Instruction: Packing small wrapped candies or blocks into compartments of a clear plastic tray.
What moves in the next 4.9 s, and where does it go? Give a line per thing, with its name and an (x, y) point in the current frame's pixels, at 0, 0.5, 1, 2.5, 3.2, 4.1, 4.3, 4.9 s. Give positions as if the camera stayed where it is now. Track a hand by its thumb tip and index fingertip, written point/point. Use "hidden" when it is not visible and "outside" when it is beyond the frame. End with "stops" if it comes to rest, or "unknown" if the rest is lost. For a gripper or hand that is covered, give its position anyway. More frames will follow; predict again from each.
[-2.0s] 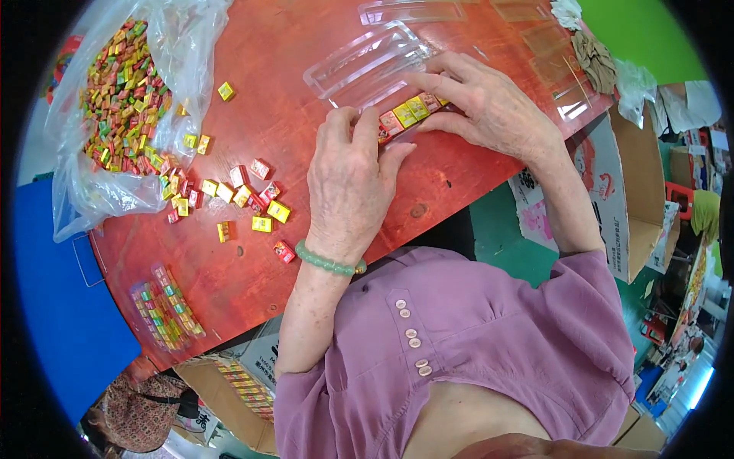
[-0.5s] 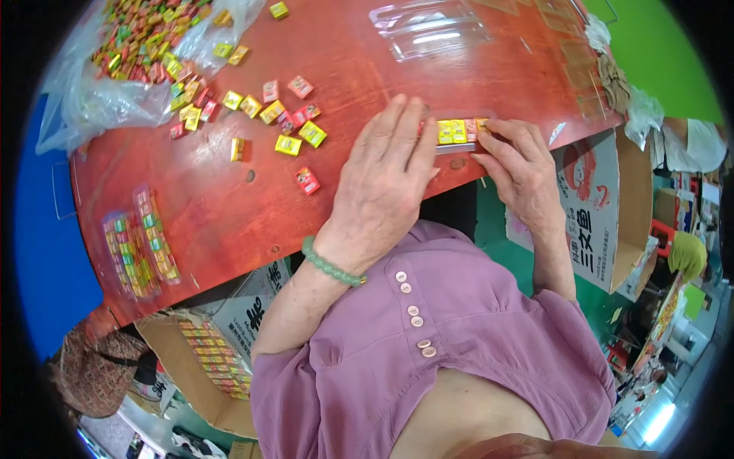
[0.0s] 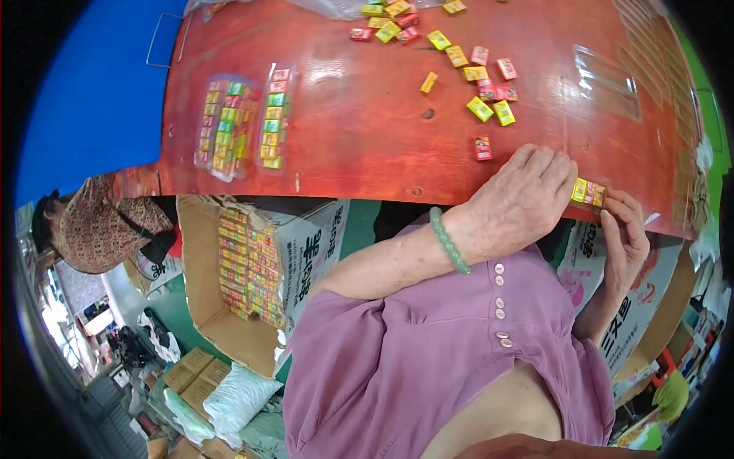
clear plastic tray filled with candies: (571, 188) (292, 102) (277, 106) stops
orange wrapped candy: (429, 83) (429, 83) (429, 83) hidden (445, 130) (450, 154) (466, 165) hidden
red wrapped candy: (483, 148) (483, 148) (483, 148) (483, 148) (483, 148) (483, 148) (483, 153) (481, 130)
yellow wrapped candy: (479, 109) (479, 109) (479, 109) (479, 109) (500, 114) stops
yellow wrapped candy: (503, 112) (503, 112) (503, 112) (503, 112) (501, 140) (516, 135) (519, 137) (527, 97)
red wrapped candy: (505, 93) (505, 93) (505, 93) (510, 125) (517, 147) (528, 148) (531, 147) hidden
pink wrapped candy: (507, 69) (507, 69) (507, 69) (507, 69) (507, 69) (507, 69) (507, 69) (514, 93)
left hand: (548, 203)/(568, 162) (301, 137)/(275, 108) (283, 133)/(257, 121) (422, 118)/(437, 89) (440, 132)/(453, 109) (456, 173)/(448, 135) (481, 180)/(470, 136) (471, 145)/(471, 117)
right hand: (603, 216)/(605, 200) (554, 200)/(554, 179) (550, 204)/(550, 185) (523, 150)/(517, 119) (502, 157)/(505, 126) (513, 151)/(522, 125) (515, 151)/(523, 129) (531, 107)/(531, 85)

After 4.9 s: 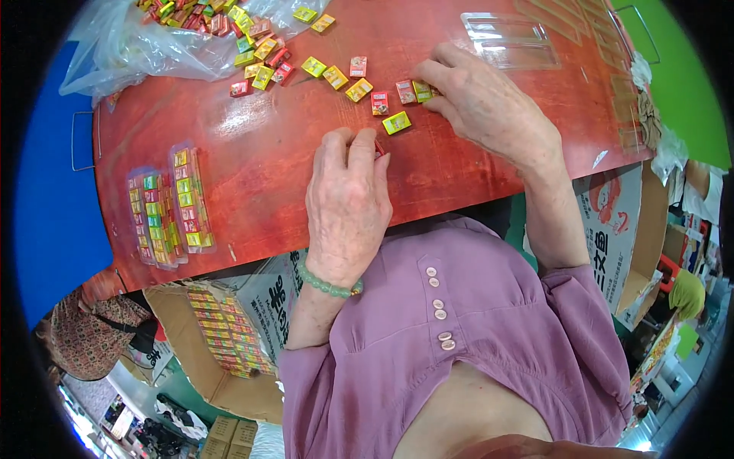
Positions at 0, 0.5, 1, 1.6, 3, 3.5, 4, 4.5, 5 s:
orange wrapped candy: hidden hidden hidden hidden (325, 156) (332, 170) hidden hidden hidden
red wrapped candy: (378, 148) (361, 122) (361, 136) (349, 146) hidden (340, 158) hidden hidden hidden
yellow wrapped candy: (397, 123) (397, 123) (397, 123) (389, 153) (355, 145) (356, 150) (412, 146) (509, 50) (506, 57)
yellow wrapped candy: (422, 90) (401, 104) (398, 120) (396, 116) (400, 125) (428, 128) (454, 131) (500, 87) (534, 57)
red wrapped candy: (380, 103) (370, 111) (368, 127) (366, 137) (370, 134) (371, 141) (418, 148) (514, 53) (510, 55)
pink wrapped candy: (406, 92) (385, 106) (382, 123) (383, 125) (388, 131) (383, 136) (463, 87) (524, 56) (520, 55)
left hand: (378, 162)/(368, 134) (361, 135)/(354, 103) (361, 147)/(356, 116) (358, 157)/(348, 129) (355, 165)/(342, 134) (354, 176)/(343, 134) (395, 155)/(401, 127) (499, 60)/(495, 44) (498, 73)/(491, 53)
right hand: (431, 97)/(424, 75) (399, 110)/(387, 90) (393, 129)/(386, 110) (405, 158)/(395, 129) (397, 144)/(380, 111) (386, 147)/(375, 120) (432, 157)/(434, 133) (523, 61)/(518, 44) (525, 66)/(519, 46)

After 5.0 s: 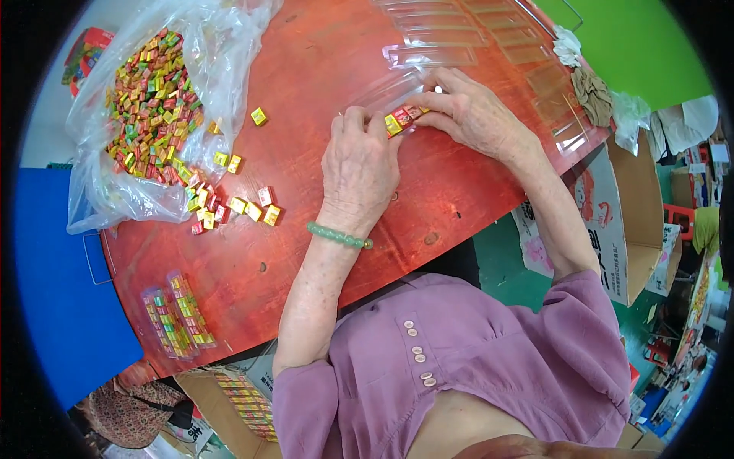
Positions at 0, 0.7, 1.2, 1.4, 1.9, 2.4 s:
clear plastic tray: (396, 106) (398, 118) (380, 191) (346, 228) (237, 279) (221, 284)
yellow wrapped candy: (392, 125) (393, 124) (377, 198) hidden hidden hidden
yellow wrapped candy: (422, 109) (422, 103) (399, 175) (356, 218) hidden hidden
red wrapped candy: (403, 117) (404, 116) (380, 191) hidden hidden hidden
pink wrapped candy: (413, 111) (413, 110) (391, 183) (349, 226) hidden hidden
left hand: (395, 142)/(381, 126) (397, 178)/(378, 133) (381, 235)/(360, 191) (346, 258)/(330, 223) (254, 299)/(232, 288) (235, 299)/(217, 291)
right hand: (422, 120)/(410, 102) (432, 157)/(426, 102) (413, 239)/(405, 177) (383, 277)/(364, 219) (357, 205)/(336, 174) (389, 120)/(382, 91)

